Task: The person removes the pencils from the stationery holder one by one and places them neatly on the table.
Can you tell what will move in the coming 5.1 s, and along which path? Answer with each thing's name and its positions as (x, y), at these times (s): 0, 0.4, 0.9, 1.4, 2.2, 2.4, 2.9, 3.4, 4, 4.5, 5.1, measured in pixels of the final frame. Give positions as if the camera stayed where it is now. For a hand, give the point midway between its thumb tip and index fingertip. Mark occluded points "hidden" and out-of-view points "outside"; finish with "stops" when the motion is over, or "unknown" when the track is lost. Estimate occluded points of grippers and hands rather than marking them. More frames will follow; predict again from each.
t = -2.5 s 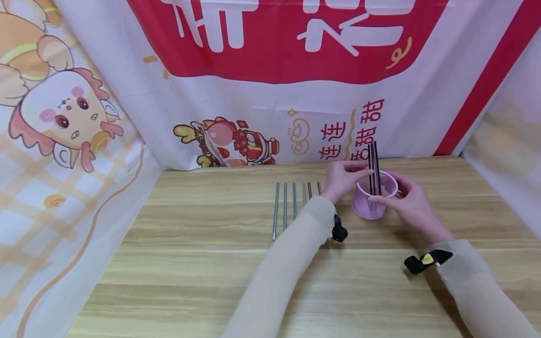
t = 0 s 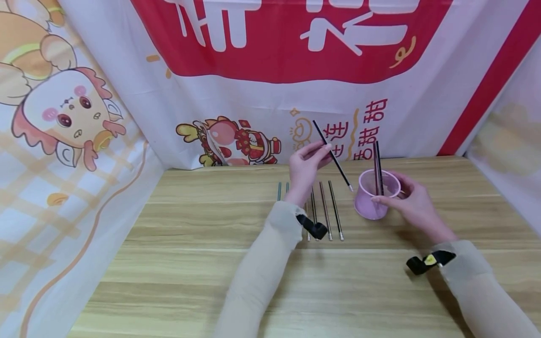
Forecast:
black pencil: (332, 155) (312, 156) (291, 162) (275, 175) (265, 202) (266, 206) stops
left hand: (323, 144) (304, 145) (282, 151) (268, 161) (263, 187) (264, 192) (265, 195) (265, 195) (266, 195) (265, 193) (283, 179)

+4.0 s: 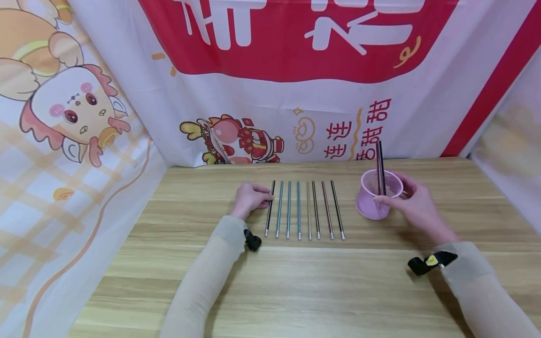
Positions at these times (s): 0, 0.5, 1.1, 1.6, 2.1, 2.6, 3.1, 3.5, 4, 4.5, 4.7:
left hand: (268, 194) (268, 192) (286, 178) (321, 175) (347, 176) (361, 166) (372, 165) (377, 162) (374, 161) (371, 160) (369, 159)

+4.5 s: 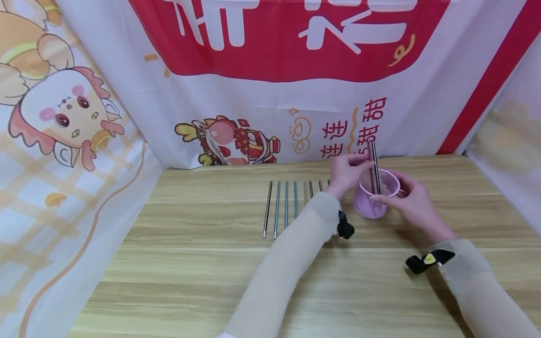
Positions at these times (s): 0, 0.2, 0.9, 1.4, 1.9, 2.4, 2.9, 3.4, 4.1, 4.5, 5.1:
red pencil: (373, 172) (372, 172) (369, 168) (366, 159) (360, 153) (340, 152) (316, 154) (300, 161) (284, 181) (274, 189) (249, 193)
left hand: (367, 159) (366, 158) (362, 151) (360, 143) (351, 135) (332, 134) (308, 136) (292, 145) (276, 160) (267, 167) (242, 172)

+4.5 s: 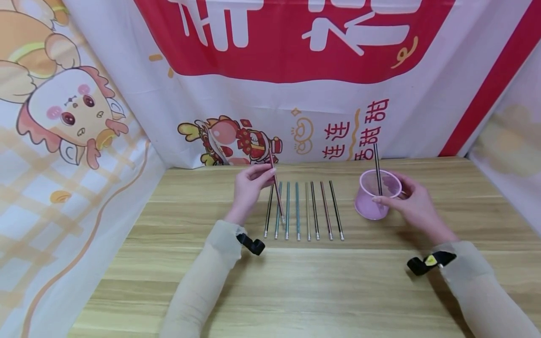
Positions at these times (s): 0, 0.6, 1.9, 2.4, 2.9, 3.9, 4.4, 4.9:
red pencil: (276, 189) (251, 193) (255, 204) (256, 208) stops
left hand: (269, 167) (245, 171) (256, 185) (257, 189) (258, 190) (259, 191) (258, 190) (258, 180)

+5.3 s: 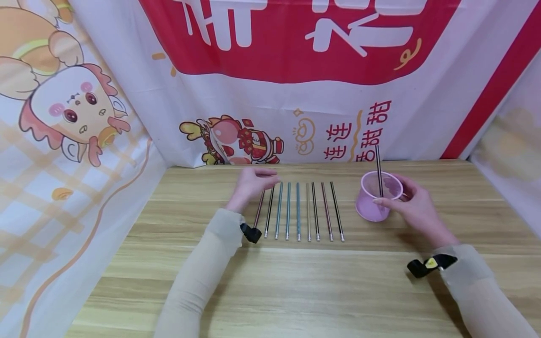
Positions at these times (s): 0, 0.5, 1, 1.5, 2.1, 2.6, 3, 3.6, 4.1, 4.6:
left hand: (274, 175) (302, 174) (332, 175) (351, 175) (366, 170) (376, 168) (377, 166) (376, 166) (373, 162) (376, 152)

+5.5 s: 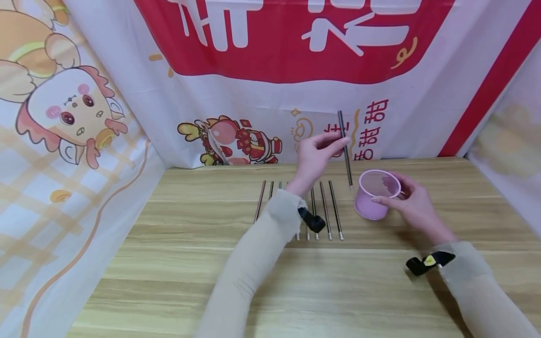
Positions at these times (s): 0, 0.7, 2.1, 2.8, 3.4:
black and gold striped pencil: (346, 148) (290, 165) (253, 183) (246, 193) (248, 203)
left hand: (341, 136) (286, 153) (249, 168) (246, 175) (249, 188)

